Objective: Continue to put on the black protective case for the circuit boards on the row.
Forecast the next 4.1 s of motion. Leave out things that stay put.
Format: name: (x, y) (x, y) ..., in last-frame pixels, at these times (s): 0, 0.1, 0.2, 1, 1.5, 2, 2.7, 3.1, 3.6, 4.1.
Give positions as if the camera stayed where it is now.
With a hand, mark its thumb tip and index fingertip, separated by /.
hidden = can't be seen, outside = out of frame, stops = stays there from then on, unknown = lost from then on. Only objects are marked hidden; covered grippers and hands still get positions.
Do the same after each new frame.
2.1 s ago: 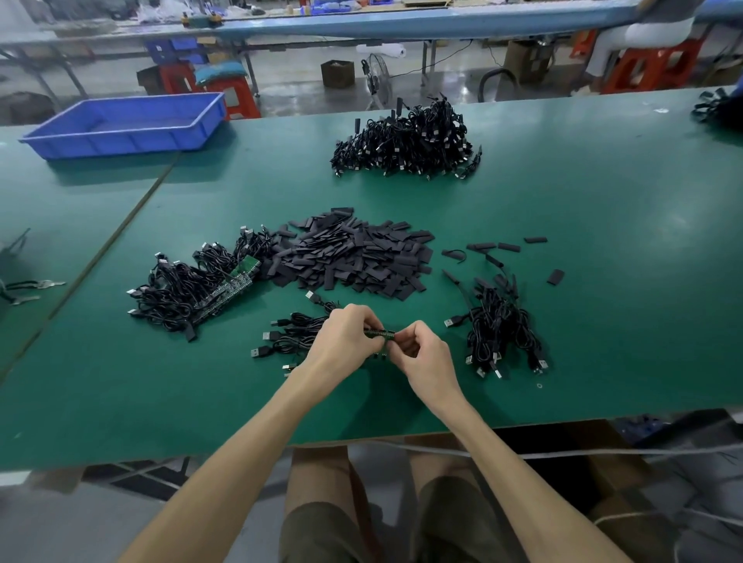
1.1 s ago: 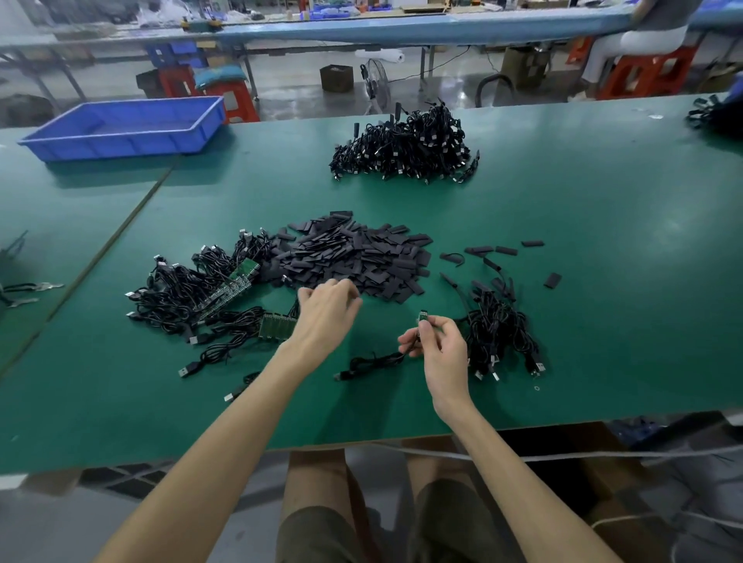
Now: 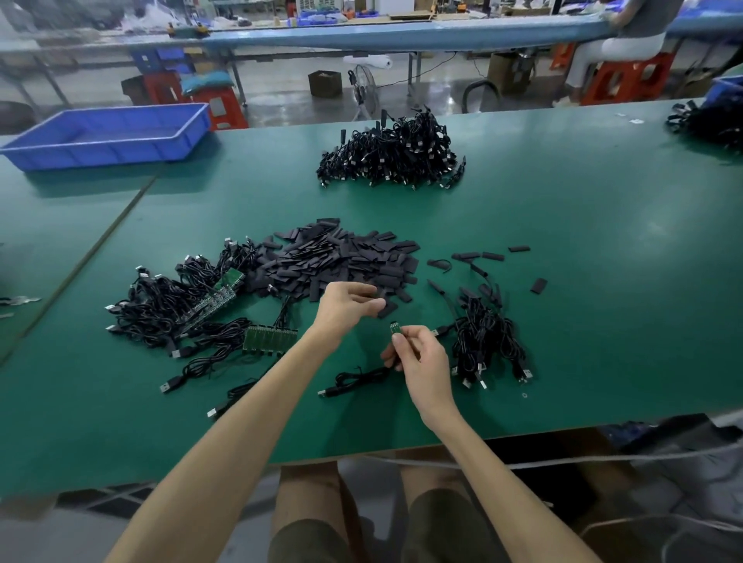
black USB cable with small circuit board: (359, 378) (358, 379) (357, 382) (373, 411) (373, 412) (372, 413) (370, 409) (403, 409) (411, 411) (413, 413)
black protective sleeve: (374, 297) (375, 298) (372, 305) (372, 322) (372, 323) (372, 324) (373, 328) (353, 334) (362, 352) (364, 356)
left hand: (382, 302)/(376, 294) (375, 304)/(378, 299) (374, 312)/(381, 305) (372, 321)/(385, 316) (374, 329)/(384, 320) (375, 331)/(382, 323) (377, 329)/(377, 328) (360, 342)/(363, 332) (363, 355)/(369, 347) (360, 359)/(361, 350)
right hand: (397, 335)/(394, 338) (396, 336)/(392, 340) (392, 336)/(389, 341) (387, 340)/(381, 347) (389, 341)/(385, 346) (388, 341)/(385, 347) (371, 354)/(376, 340) (378, 349)/(376, 355) (376, 352)/(377, 360) (375, 352)/(377, 364)

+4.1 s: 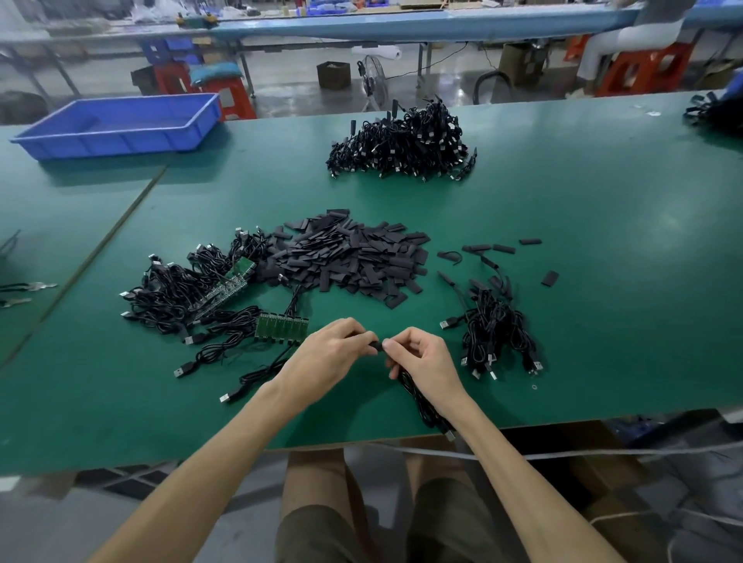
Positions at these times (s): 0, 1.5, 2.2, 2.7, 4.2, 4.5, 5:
left hand: (370, 348)/(372, 339) (363, 348)/(375, 346) (346, 341)/(367, 338) (362, 349)/(375, 343) (373, 357)/(379, 346) (371, 355)/(376, 345) (363, 356)/(373, 351)
right hand: (385, 341)/(387, 353) (380, 352)/(388, 357) (386, 347)/(384, 347) (384, 350)/(384, 349) (386, 353)/(385, 350) (386, 350)/(384, 349) (379, 359)/(381, 358)

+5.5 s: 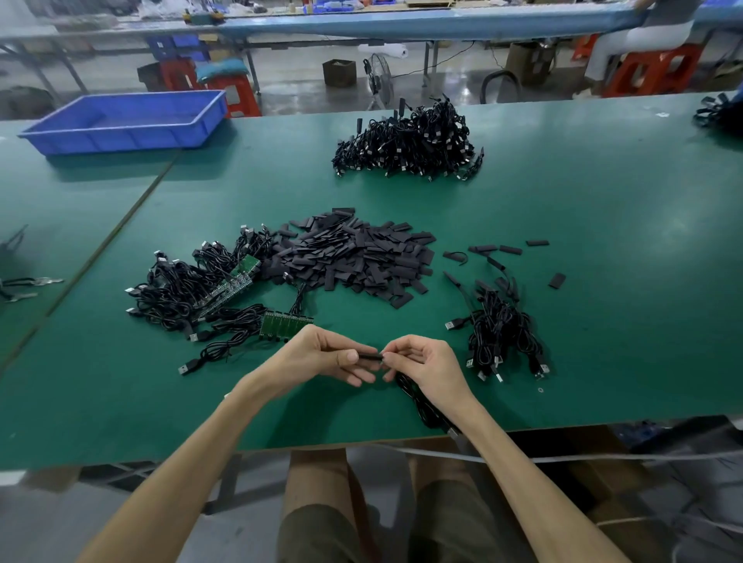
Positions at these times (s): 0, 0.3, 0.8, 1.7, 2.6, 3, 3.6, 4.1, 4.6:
left hand: (359, 357)/(375, 349) (364, 358)/(381, 353) (361, 354)/(379, 350) (370, 367)/(379, 364) (377, 363)/(378, 383) (377, 360)/(380, 379) (385, 372)/(382, 386) (376, 352)/(387, 380) (381, 367)/(386, 382)

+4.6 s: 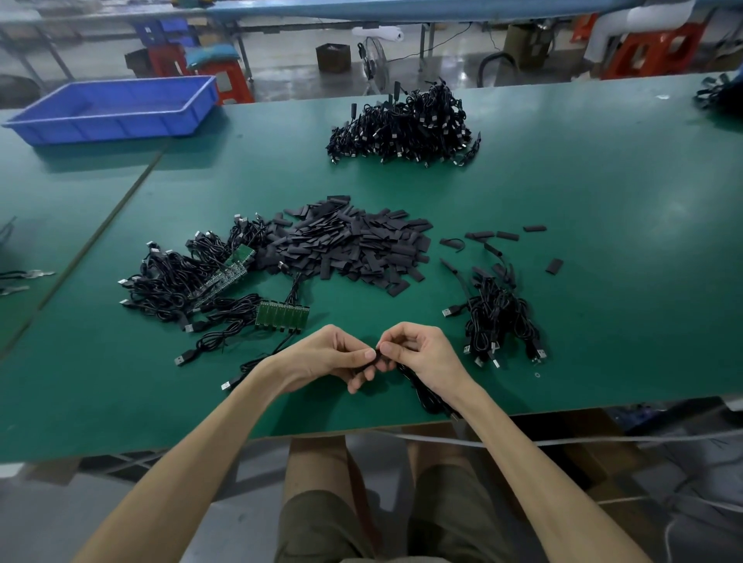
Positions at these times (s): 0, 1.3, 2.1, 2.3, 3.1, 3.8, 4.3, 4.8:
black USB cable with small circuit board: (423, 390) (416, 384) (421, 381) (423, 381) (422, 384) (424, 381) (423, 378) (433, 369)
black protective sleeve: (373, 356) (371, 333) (378, 333) (382, 334) (380, 340) (379, 341) (379, 331) (409, 305)
left hand: (378, 355)/(383, 369) (375, 346)/(379, 328) (374, 340)/(383, 324) (376, 341)/(383, 331) (372, 341)/(385, 335) (369, 347)/(381, 331) (363, 330)/(375, 324) (433, 358)/(428, 365)
right hand: (379, 349)/(380, 347) (387, 331)/(387, 335) (390, 336)/(386, 329) (392, 335)/(387, 331) (390, 334)/(389, 335) (393, 334)/(391, 332) (395, 329)/(395, 326) (428, 307)/(421, 300)

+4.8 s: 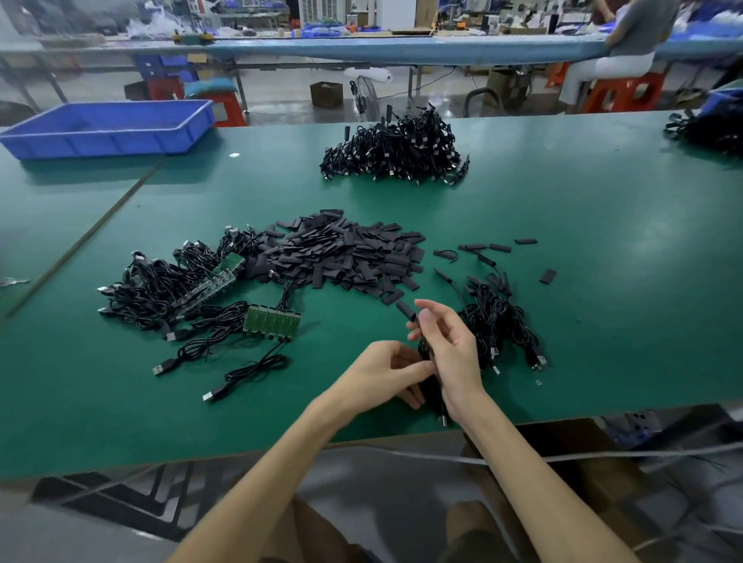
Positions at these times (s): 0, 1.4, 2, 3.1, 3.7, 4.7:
green circuit board strip with black cables: (272, 322) (286, 319) (370, 335) (241, 310) (261, 327) (261, 327)
black USB cable with small circuit board: (253, 370) (259, 372) (351, 371) (374, 352) (386, 377) (383, 383)
left hand: (430, 364)/(426, 373) (298, 329)/(294, 326) (378, 332)/(378, 338) (255, 323)/(265, 322) (396, 295)/(381, 289) (393, 319)/(400, 320)
right hand: (425, 313)/(417, 306) (400, 336)/(393, 331) (380, 349)/(391, 352) (417, 321)/(412, 322) (410, 322)/(407, 322) (405, 326)/(399, 308)

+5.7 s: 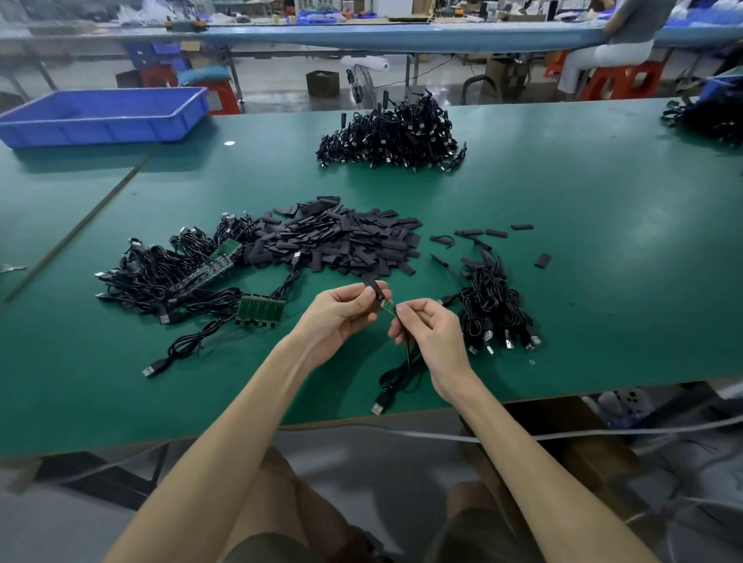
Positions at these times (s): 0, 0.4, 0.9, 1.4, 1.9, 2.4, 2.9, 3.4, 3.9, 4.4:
black USB cable with small circuit board: (401, 375) (401, 375) (401, 376) (398, 376) (402, 376) (410, 381) (415, 384) (416, 383) (415, 384) (401, 380)
black protective sleeve: (374, 288) (375, 288) (374, 292) (375, 297) (356, 311) (360, 323) (366, 327) stops
left hand: (373, 291)/(385, 286) (378, 296)/(383, 287) (378, 299)/(384, 290) (382, 300)/(382, 303) (363, 311)/(355, 311) (360, 325)/(369, 310) (363, 332)/(362, 322) (364, 333)/(366, 321) (371, 332)/(370, 326) (362, 335)/(366, 324)
right hand: (400, 309)/(397, 315) (402, 307)/(397, 315) (402, 307)/(398, 315) (392, 310)/(391, 318) (378, 326)/(377, 317) (378, 327)/(376, 323) (380, 329)/(376, 325) (380, 328)/(377, 325) (379, 328)/(387, 324) (370, 331)/(377, 327)

